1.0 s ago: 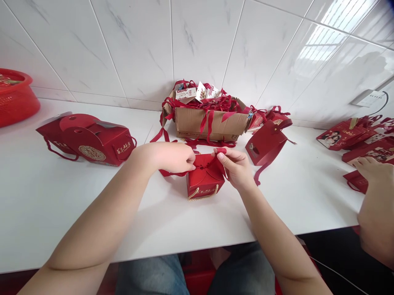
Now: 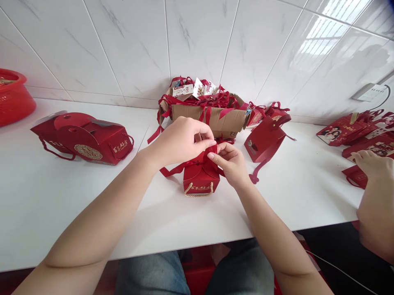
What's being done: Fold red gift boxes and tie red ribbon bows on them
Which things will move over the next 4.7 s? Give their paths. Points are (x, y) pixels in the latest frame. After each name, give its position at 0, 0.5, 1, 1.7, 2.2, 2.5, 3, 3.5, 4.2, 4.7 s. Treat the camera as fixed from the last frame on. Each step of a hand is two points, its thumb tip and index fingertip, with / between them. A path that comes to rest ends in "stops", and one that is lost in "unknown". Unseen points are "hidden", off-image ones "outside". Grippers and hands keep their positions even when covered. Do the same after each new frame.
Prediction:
red gift box with gold cord handles: (201, 176) (201, 176) (201, 176) (203, 175) (200, 177) (202, 177) (204, 178) (204, 180) (206, 173) (207, 170)
red satin ribbon: (209, 159) (207, 159) (207, 160) (205, 161) (204, 167) (206, 165) (210, 164) (212, 164) (216, 154) (214, 155)
left hand: (214, 142)/(211, 148) (211, 139)/(206, 144) (213, 141)/(209, 146) (198, 164)/(192, 160) (193, 169)/(186, 168) (194, 170)/(190, 171) (198, 157)/(198, 160) (211, 149)/(217, 154) (213, 153)/(210, 148) (211, 150)/(207, 149)
right hand: (209, 155)/(215, 156) (214, 155)/(216, 171) (213, 150)/(211, 152) (208, 158)/(207, 159) (211, 168)/(213, 168) (212, 164)/(219, 168) (211, 159)/(209, 164) (212, 165)/(207, 167) (211, 150)/(214, 163) (212, 149)/(213, 150)

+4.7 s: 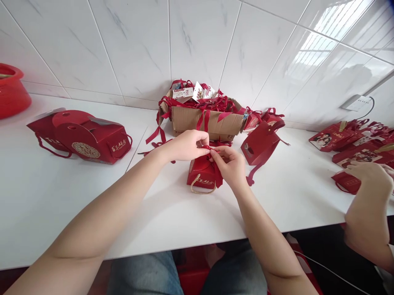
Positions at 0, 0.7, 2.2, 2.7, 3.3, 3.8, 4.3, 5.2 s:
red satin ribbon: (212, 157) (213, 152) (207, 156) (204, 158) (203, 157) (202, 157) (201, 160) (200, 159)
left hand: (210, 152)/(205, 151) (213, 146)/(207, 147) (202, 156)/(202, 158) (199, 157)/(201, 160) (200, 158)/(203, 159) (196, 157)/(200, 157) (199, 153)/(197, 155) (198, 155)/(200, 157)
right hand: (211, 151)/(211, 152) (213, 151)/(211, 153) (217, 152)/(214, 156) (218, 159)/(225, 165) (214, 158)/(206, 155) (226, 156)/(205, 151) (223, 159)/(202, 160) (205, 159)/(201, 157)

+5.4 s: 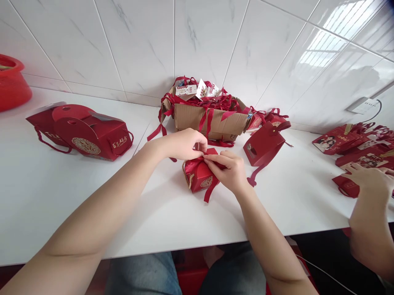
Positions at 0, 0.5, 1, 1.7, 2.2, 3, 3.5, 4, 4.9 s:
left hand: (201, 156)/(202, 156) (201, 150)/(200, 152) (199, 150)/(198, 151) (205, 163)/(211, 149) (206, 169)/(212, 150) (200, 167)/(201, 148) (200, 174)/(202, 156) (193, 169)/(205, 153) (208, 157)/(207, 155)
right hand: (209, 159)/(203, 159) (208, 168)/(203, 168) (208, 170)/(204, 171) (209, 171)/(204, 171) (212, 164)/(208, 160) (217, 164)/(207, 163) (216, 165)/(206, 165) (215, 166)/(205, 165) (216, 166)/(208, 163)

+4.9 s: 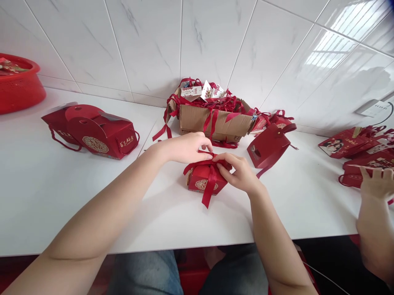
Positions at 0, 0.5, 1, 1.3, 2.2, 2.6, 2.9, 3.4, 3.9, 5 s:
red gift box with gold cord handles: (207, 176) (199, 176) (197, 177) (198, 177) (197, 179) (197, 179) (197, 179) (198, 180) (196, 180) (199, 181)
red satin ribbon: (211, 164) (202, 165) (200, 167) (201, 166) (200, 166) (200, 167) (201, 167) (201, 167) (200, 168) (203, 169)
left hand: (213, 157)/(211, 155) (202, 155)/(201, 152) (198, 148)/(201, 152) (201, 157)/(199, 156) (198, 156)/(196, 156) (197, 157)/(196, 157) (196, 156)/(196, 157) (195, 157)/(194, 160) (194, 157)/(193, 158) (200, 165)/(199, 167)
right hand: (220, 166)/(212, 163) (213, 165)/(204, 165) (212, 166)/(200, 167) (211, 166)/(200, 164) (212, 170)/(200, 163) (214, 170)/(199, 166) (214, 173)/(199, 164) (214, 176)/(201, 167) (213, 179)/(205, 168) (220, 156)/(201, 156)

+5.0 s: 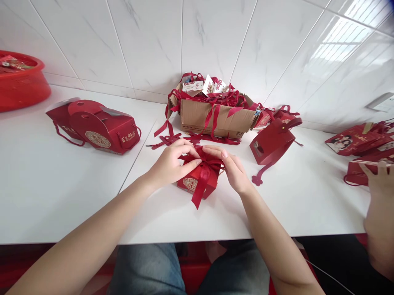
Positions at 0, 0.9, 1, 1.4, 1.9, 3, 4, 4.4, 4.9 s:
red gift box with gold cord handles: (199, 176) (203, 175) (203, 175) (205, 173) (203, 172) (203, 175) (266, 150) (280, 142) (280, 142)
red satin ribbon: (204, 164) (205, 163) (205, 164) (206, 159) (204, 158) (203, 161) (272, 142) (281, 132) (281, 132)
red gift bag with strap: (272, 142) (272, 142) (272, 142) (272, 142) (272, 142) (272, 142) (282, 129) (294, 122) (294, 122)
left hand: (201, 160)/(199, 161) (182, 130)/(188, 151) (191, 140)/(187, 155) (196, 166)/(186, 164) (197, 148)/(196, 150) (192, 141)/(192, 150) (203, 156)/(203, 158) (202, 160)/(200, 149) (125, 123)/(62, 111)
right hand: (221, 151)/(201, 151) (224, 171)/(220, 138) (222, 184)/(217, 141) (226, 169)/(221, 137) (218, 153)/(215, 149) (219, 189)/(210, 144) (260, 152)/(280, 141) (273, 149)/(300, 141) (275, 151)/(297, 142)

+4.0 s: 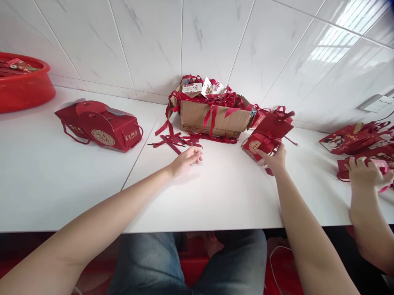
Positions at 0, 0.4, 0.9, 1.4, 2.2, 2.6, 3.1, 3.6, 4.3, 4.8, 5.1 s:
red gift box with gold cord handles: (260, 147) (273, 140) stops
red satin ribbon: (266, 141) (275, 131) stops
red gift box with red cord handles: (114, 130) (114, 130) (113, 130) (133, 119) (222, 166) (222, 166) (222, 166) (222, 166) (206, 163) (208, 166) (208, 170)
red satin ribbon: hidden hidden hidden hidden (194, 143) (198, 140) (226, 125) (239, 140) (277, 129) (262, 153) (252, 168)
red gift bag with strap: (275, 128) (286, 121) stops
left hand: (201, 153)/(202, 156) (201, 157)/(198, 147) (128, 123)/(71, 112) (151, 126)/(106, 102) (195, 148)/(193, 141) (204, 149)/(202, 139) (211, 111)/(226, 114) (241, 140)/(247, 130) (208, 164)/(199, 137) (206, 164)/(197, 135) (203, 166)/(211, 148)
right hand: (255, 150)/(274, 139) (267, 147)/(292, 140) (269, 149)/(289, 140) (267, 149)/(284, 137) (239, 149)/(239, 141) (240, 147)/(240, 140) (245, 143)/(254, 129) (245, 145)/(239, 143) (283, 139)/(273, 138) unknown

